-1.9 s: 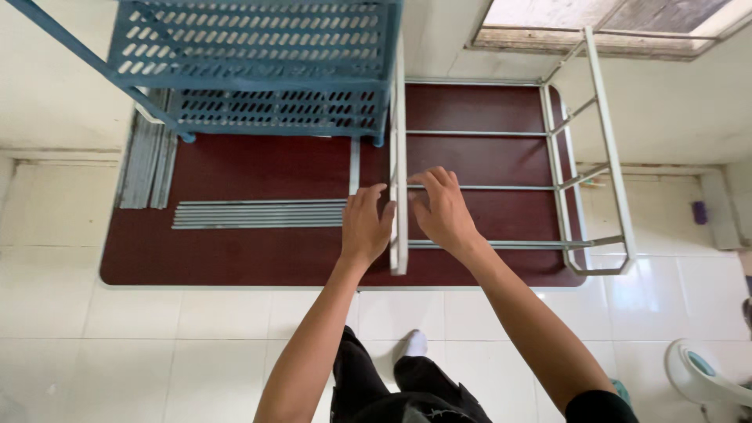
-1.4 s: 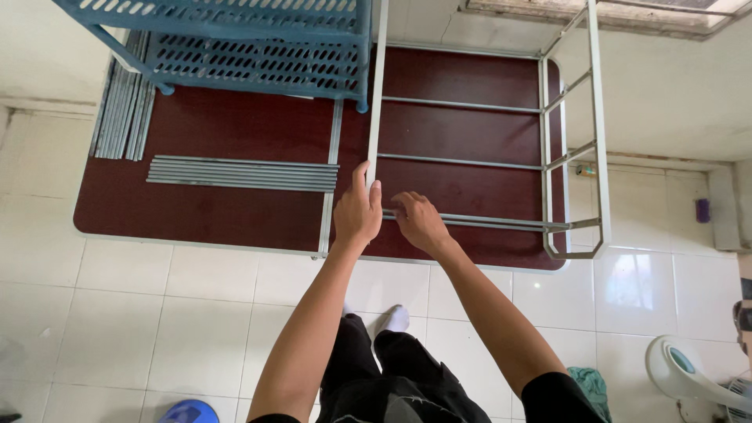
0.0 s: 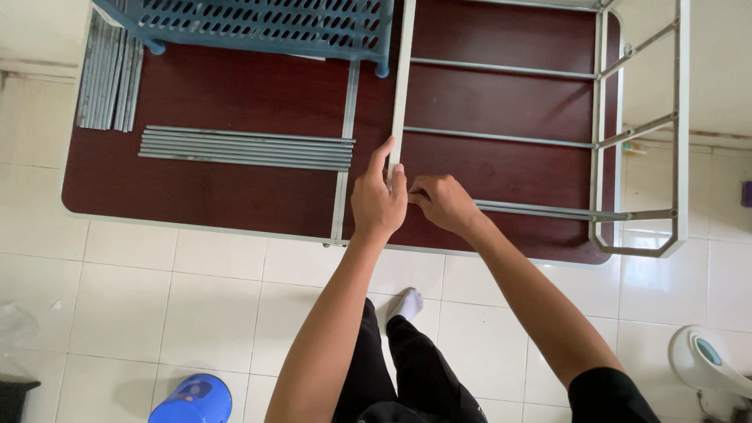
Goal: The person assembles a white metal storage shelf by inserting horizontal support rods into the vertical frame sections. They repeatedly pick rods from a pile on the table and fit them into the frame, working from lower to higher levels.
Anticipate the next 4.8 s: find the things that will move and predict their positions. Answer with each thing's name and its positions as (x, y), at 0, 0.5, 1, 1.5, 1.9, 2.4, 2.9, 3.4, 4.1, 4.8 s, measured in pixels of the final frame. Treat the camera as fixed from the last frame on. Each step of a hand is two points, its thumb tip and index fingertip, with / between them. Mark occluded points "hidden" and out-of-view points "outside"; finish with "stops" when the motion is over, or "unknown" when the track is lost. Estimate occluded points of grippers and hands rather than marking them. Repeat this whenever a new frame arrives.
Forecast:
left hand: (400, 166)/(393, 138) (398, 166)/(391, 136) (398, 166)/(391, 136) (396, 165)/(390, 136) (399, 167)/(392, 138) (397, 169)/(391, 142) (398, 164)/(391, 136) (401, 169)/(395, 141) (399, 168)/(392, 140) (395, 189)/(390, 177)

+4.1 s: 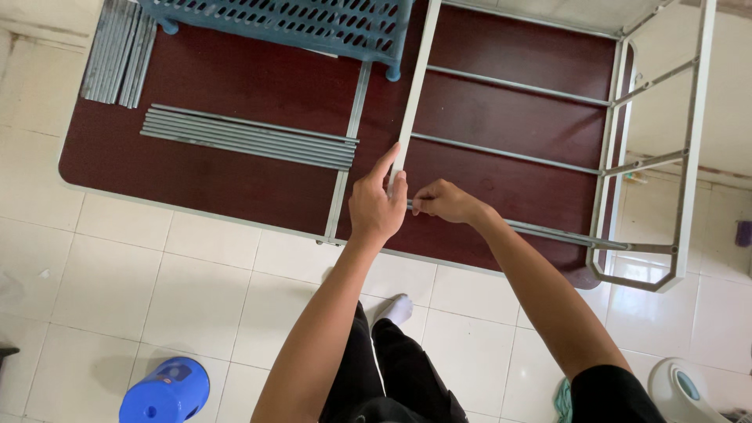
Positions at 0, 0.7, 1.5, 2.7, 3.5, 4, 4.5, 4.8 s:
white shelf frame with crossbars: (531, 135) (531, 130) (528, 132) (529, 133) (507, 144) (510, 142) (510, 149) (510, 149)
gray metal support rod: (512, 224) (509, 214) (507, 216) (504, 221) (496, 247) (478, 240) (479, 230) (479, 225)
left hand: (404, 171)/(400, 141) (397, 192)/(394, 179) (397, 196)/(395, 179) (395, 202)/(370, 163) (573, 263)/(583, 236) (571, 268)/(566, 266) (568, 263)/(558, 258) (570, 264)/(552, 260)
right hand: (416, 202)/(418, 207) (410, 192)/(413, 192) (403, 198)/(403, 194) (456, 213)/(460, 194) (655, 253)/(689, 234) (649, 245)/(618, 273) (644, 243)/(621, 276) (644, 240)/(621, 271)

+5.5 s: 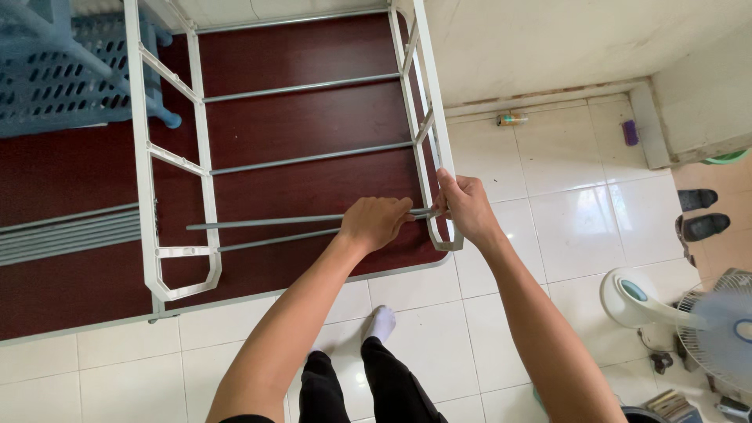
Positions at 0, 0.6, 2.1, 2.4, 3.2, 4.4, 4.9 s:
white shelf frame with crossbars: (297, 132) (295, 131) (298, 127) (295, 129) (295, 134) (340, 107) (340, 107)
gray metal support rod: (313, 219) (311, 218) (314, 218) (312, 215) (312, 210) (218, 169) (115, 216)
left hand: (410, 214)/(400, 213) (405, 217)/(393, 210) (406, 215)/(390, 219) (404, 216)/(389, 216) (401, 210)/(389, 214) (241, 152)/(260, 156) outside
right hand: (443, 169)/(445, 206) (439, 170)/(440, 206) (440, 171)/(443, 209) (439, 171)/(442, 209) (440, 171)/(443, 208) (308, 200)/(309, 151) (159, 228)/(166, 211)

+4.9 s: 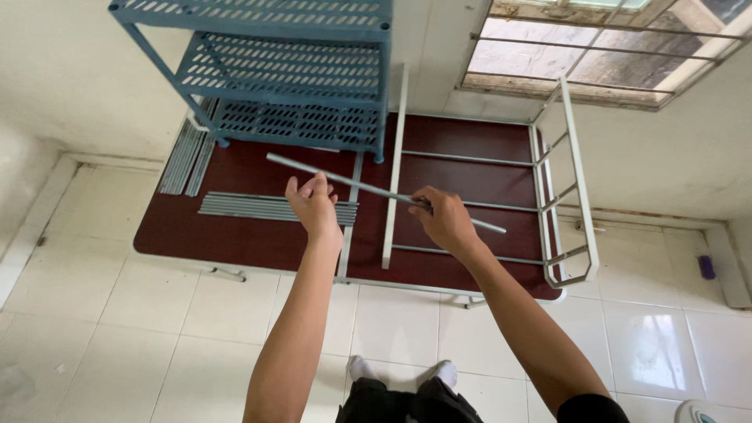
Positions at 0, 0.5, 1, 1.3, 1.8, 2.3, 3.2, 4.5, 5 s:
white shelf frame with crossbars: (479, 186) (479, 186) (479, 186) (479, 186) (479, 186) (479, 186) (479, 186) (469, 176) (446, 177)
gray metal support rod: (385, 194) (331, 181) (272, 153) (269, 156) (279, 163) (279, 168) (270, 176) stops
left hand: (318, 176)/(297, 178) (336, 189)/(334, 177) (272, 163)/(273, 156) (269, 163)/(275, 158) (278, 171)/(285, 168) (284, 175)/(284, 171) (298, 155)/(297, 142) (463, 180)/(462, 172) (535, 196)/(523, 180)
right hand: (410, 207)/(414, 199) (353, 188)/(354, 180) (334, 154)/(334, 151) (330, 162)/(330, 160) (330, 169)/(326, 164) (322, 171)/(326, 168) (305, 139)/(310, 128) (558, 206)/(584, 188) (575, 180)/(560, 186)

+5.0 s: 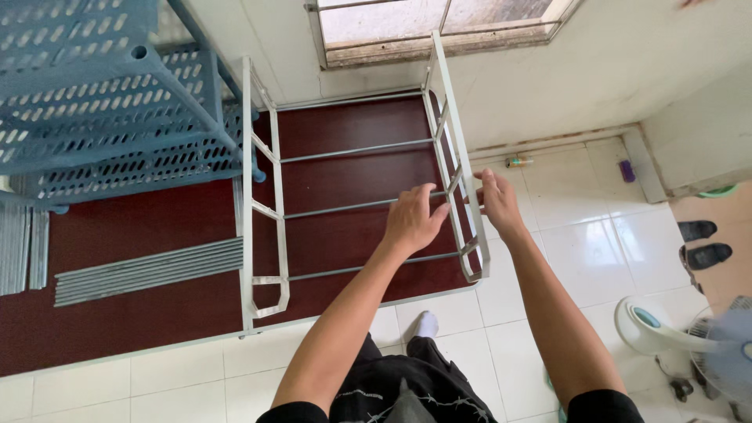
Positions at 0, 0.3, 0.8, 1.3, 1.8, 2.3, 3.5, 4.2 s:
white shelf frame with crossbars: (362, 182) (344, 183) (339, 180) (361, 163) (380, 139) (393, 138) (389, 133) (406, 152)
left hand: (448, 207)/(432, 188) (477, 203)/(456, 189) (460, 199)/(443, 182) (442, 183)/(427, 167) (343, 161)/(353, 152) (386, 169)/(345, 140) (340, 223)/(336, 183) (320, 218)/(310, 185)
right hand: (487, 171)/(475, 175) (476, 159)/(460, 165) (456, 188)/(460, 180) (468, 172)/(463, 173) (465, 125)/(459, 116) (408, 101)/(413, 84) (420, 151)/(420, 151) (355, 184)/(360, 181)

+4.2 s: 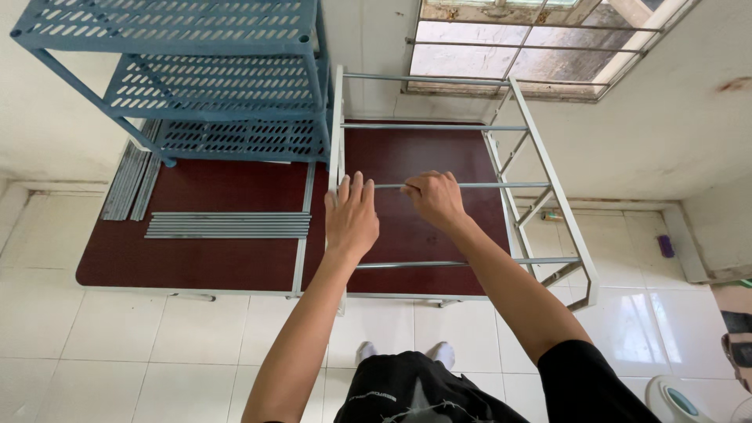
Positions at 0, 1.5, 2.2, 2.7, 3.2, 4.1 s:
white shelf frame with crossbars: (447, 179) (430, 168) (402, 172) (409, 173) (406, 175) (434, 178)
gray metal support rod: (461, 262) (461, 262) (407, 245) (414, 245) (419, 248) (440, 250)
left hand: (369, 209)/(368, 180) (377, 194)/(365, 182) (480, 252)/(470, 246) (484, 246)/(471, 252) (489, 251)/(477, 248) (375, 250)/(364, 213)
right hand: (404, 186)/(408, 186) (424, 192)/(425, 179) (497, 230)/(488, 228) (512, 229)/(498, 247) (512, 240)/(494, 244) (385, 237)/(384, 229)

